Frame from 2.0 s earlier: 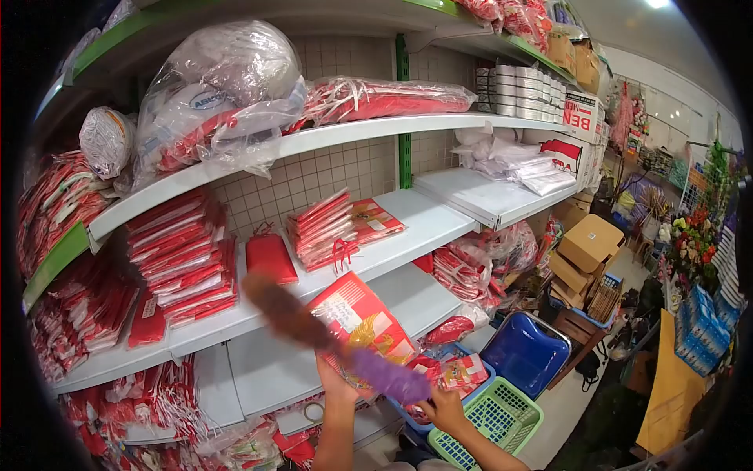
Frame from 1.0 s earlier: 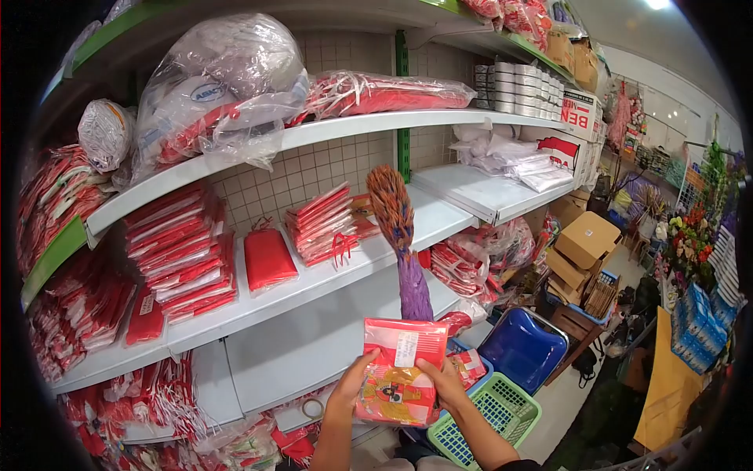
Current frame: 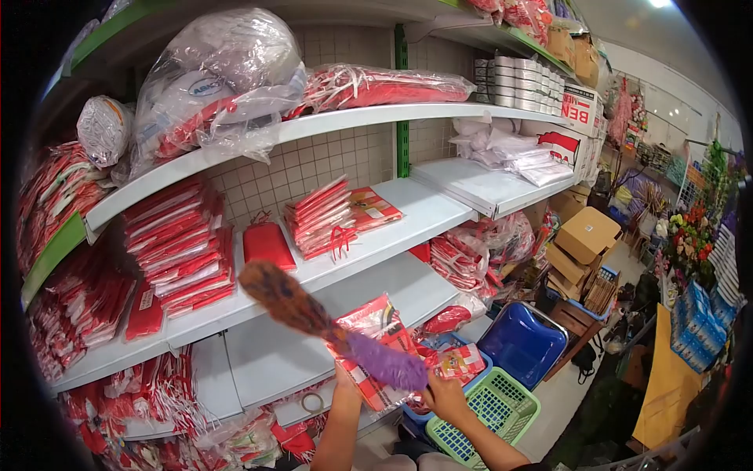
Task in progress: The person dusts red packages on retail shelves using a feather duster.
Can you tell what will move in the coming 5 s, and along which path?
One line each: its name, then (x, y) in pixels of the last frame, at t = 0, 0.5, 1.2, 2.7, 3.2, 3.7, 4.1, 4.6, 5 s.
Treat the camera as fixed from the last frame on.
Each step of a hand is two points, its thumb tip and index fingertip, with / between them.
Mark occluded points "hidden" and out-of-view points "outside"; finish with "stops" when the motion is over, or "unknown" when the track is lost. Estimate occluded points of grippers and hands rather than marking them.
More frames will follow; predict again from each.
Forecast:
brown and purple feather duster: (344, 341) (387, 335) (399, 297) (430, 202) stops
red flag packet with gold emblem: (375, 347) (350, 337) (353, 334) (379, 269) (401, 209) (371, 205) stops
left hand: (331, 337)/(361, 326) (316, 323)/(342, 303) (316, 326)/(344, 305) (355, 257)/(380, 250) (387, 245)/(386, 227) (381, 241)/(370, 227) (389, 242)/(372, 235) (384, 241)/(372, 239) (388, 256)/(377, 239)
right hand: (420, 389)/(425, 379) (432, 398)/(439, 386) (426, 386)/(430, 380) (396, 287)/(396, 254) (419, 189)/(413, 179) (378, 229)/(372, 216) (373, 225)/(366, 214) (376, 224)/(365, 213) (396, 234)/(393, 224)

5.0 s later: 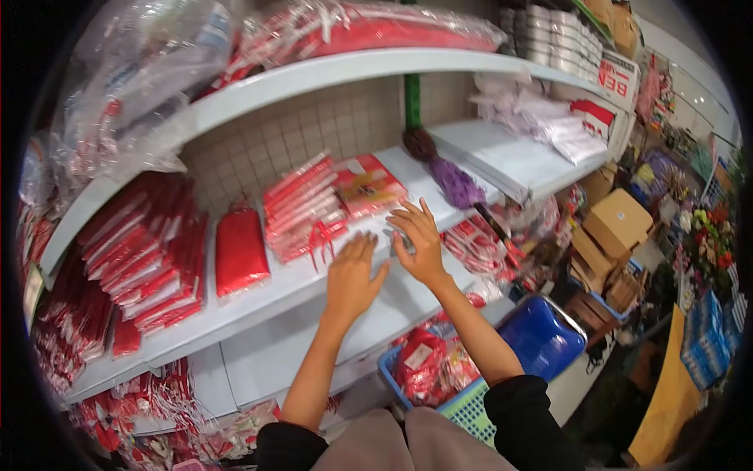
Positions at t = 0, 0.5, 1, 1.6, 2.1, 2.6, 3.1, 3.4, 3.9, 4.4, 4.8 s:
brown and purple feather duster: (447, 175) (447, 175) (447, 175) (447, 175) (447, 175) (447, 175) (443, 171) (458, 166) (410, 302) (408, 295) (409, 318)
red flag packet with gold emblem: (458, 367) (458, 367) (458, 367) (472, 353) (472, 355) (448, 335) (398, 329) (383, 329) (373, 332) (400, 341) (365, 326)
left hand: (386, 263)/(372, 238) (447, 349)/(445, 324) (435, 393)/(437, 374) (436, 396)/(435, 377) (446, 368)/(452, 380) (402, 325)/(445, 319) (336, 318)/(375, 298) (321, 321)/(354, 300) (320, 325)/(354, 301) (346, 332)/(389, 310) (312, 325)/(345, 294)
right hand: (398, 233)/(393, 220) (463, 349)/(466, 338) (457, 387)/(457, 374) (456, 381)/(458, 368) (492, 366)/(489, 362) (490, 383)/(483, 368) (475, 203)/(480, 185) (474, 223)/(488, 211) (444, 391)/(449, 384) (447, 389)/(455, 385) (442, 404)/(452, 392)

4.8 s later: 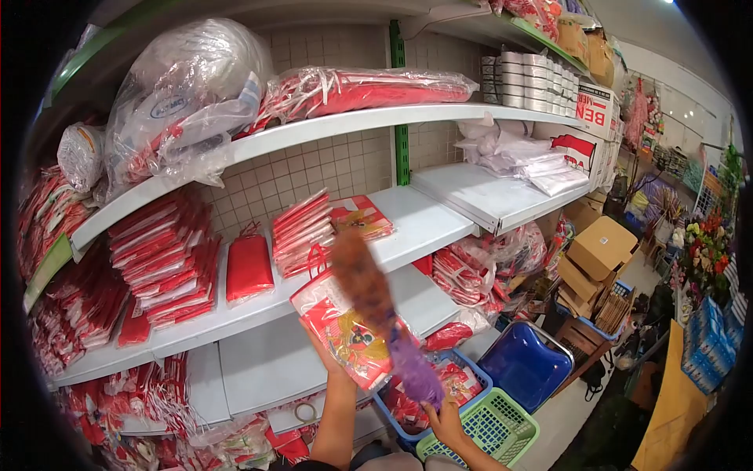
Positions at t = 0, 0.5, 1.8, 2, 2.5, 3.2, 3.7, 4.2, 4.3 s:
brown and purple feather duster: (395, 339) (398, 354) (390, 354) (406, 315) (426, 270) (383, 346) (369, 348) (415, 350) (378, 384)
red flag packet with gold emblem: (349, 330) (354, 333) (361, 326) (375, 339) (405, 355) (381, 352) (397, 347) (371, 334) (376, 321)
left hand: (305, 322)/(334, 300) (308, 327)/(342, 304) (305, 331)/(338, 313) (324, 330)/(355, 312) (359, 325)/(378, 321) (338, 338)/(363, 326) (339, 342)/(370, 330) (320, 323)/(347, 305) (321, 325)/(347, 307)
right hand: (420, 408)/(430, 399) (437, 418)/(444, 396) (435, 418)/(443, 391) (437, 382)/(447, 366) (430, 361)/(427, 360) (424, 410)/(434, 400) (432, 404)/(442, 397) (443, 415)/(449, 407) (439, 424)/(445, 416)

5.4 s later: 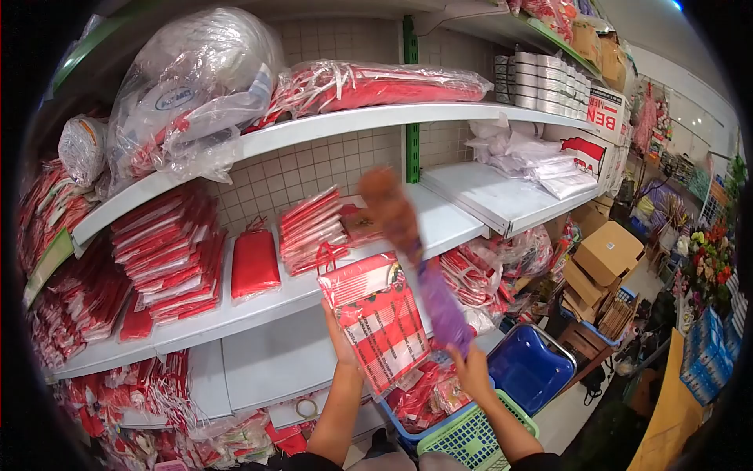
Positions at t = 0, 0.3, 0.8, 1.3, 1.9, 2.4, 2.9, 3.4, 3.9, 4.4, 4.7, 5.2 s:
brown and purple feather duster: (425, 271) (442, 196) (438, 210) stops
red flag packet with gold emblem: (374, 320) (367, 305) (364, 287) (405, 212) (368, 211) (367, 211) (364, 210) (365, 210) (371, 216) stops
left hand: (323, 301)/(356, 282) (318, 280)/(350, 264) (340, 264)/(369, 253) (380, 252)/(357, 221) (373, 244)/(352, 231) (371, 245)/(353, 231) (370, 246)/(357, 232) (369, 245)/(360, 233) (397, 279)/(399, 266) (435, 401)/(438, 390) (424, 413)/(426, 397) (422, 417)/(422, 400)
right hand: (449, 351)/(456, 347) (461, 249)/(470, 225) (379, 287)/(386, 245) (420, 212)/(421, 187) (373, 222)/(378, 214) (375, 232)/(371, 223) (383, 226)/(373, 212) (389, 224)/(380, 217) (420, 297)/(420, 293) (449, 399)/(452, 390) (446, 410)/(451, 398) (447, 407)/(452, 398)

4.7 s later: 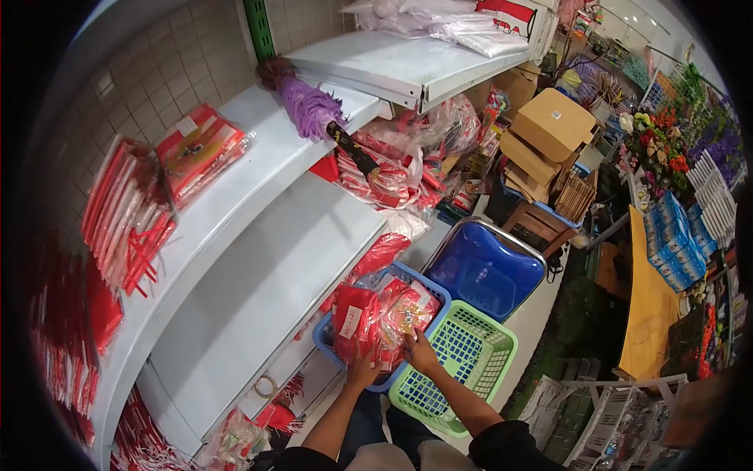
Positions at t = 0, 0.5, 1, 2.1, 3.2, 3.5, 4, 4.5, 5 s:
brown and purple feather duster: (305, 102) (305, 102) (305, 102) (305, 102) (266, 345) (270, 349) (299, 299) (279, 371) (277, 292)
red flag packet with gold emblem: (411, 311) (410, 310) (424, 298) hidden hidden hidden (234, 370) (215, 352) (240, 383)
left hand: (381, 363)/(375, 342) (381, 364)/(373, 344) (379, 341)/(377, 333) unknown
right hand: (405, 350)/(405, 334) (404, 343)/(407, 329) (440, 309)/(434, 305) (322, 109)/(338, 73) (359, 421)/(382, 417) (367, 423)/(392, 409) (369, 413)/(390, 413) (374, 433)/(388, 424) (360, 415)/(382, 415)

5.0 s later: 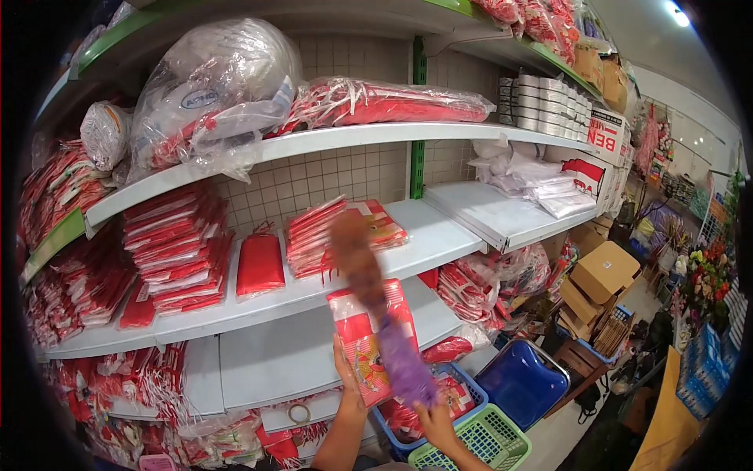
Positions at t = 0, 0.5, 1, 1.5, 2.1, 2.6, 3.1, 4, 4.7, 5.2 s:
brown and purple feather duster: (388, 327) (363, 372) (390, 341) (460, 299) (408, 287) (371, 360) (409, 329) (417, 312) (451, 249) (440, 226)
red flag packet with gold emblem: (373, 341) (367, 335) (369, 339) (397, 358) (406, 363) (399, 351) (376, 350) (380, 342) (371, 319) (365, 318)
left hand: (334, 336)/(363, 329) (324, 341)/(361, 328) (316, 331)/(365, 319) (357, 345)/(379, 338) (392, 352)/(410, 344) (348, 344)/(380, 333) (346, 337)/(370, 325) (343, 330)/(374, 316) (333, 310)/(358, 296) (333, 305)/(357, 293)
right hand: (414, 405)/(423, 419) (416, 426)/(425, 431) (420, 413)/(426, 419) (453, 379)/(446, 397) (412, 383)/(417, 380) (427, 417)/(436, 413) (434, 408)/(437, 404) (435, 396)/(438, 394) (462, 336)/(472, 314) (442, 263)/(456, 239)

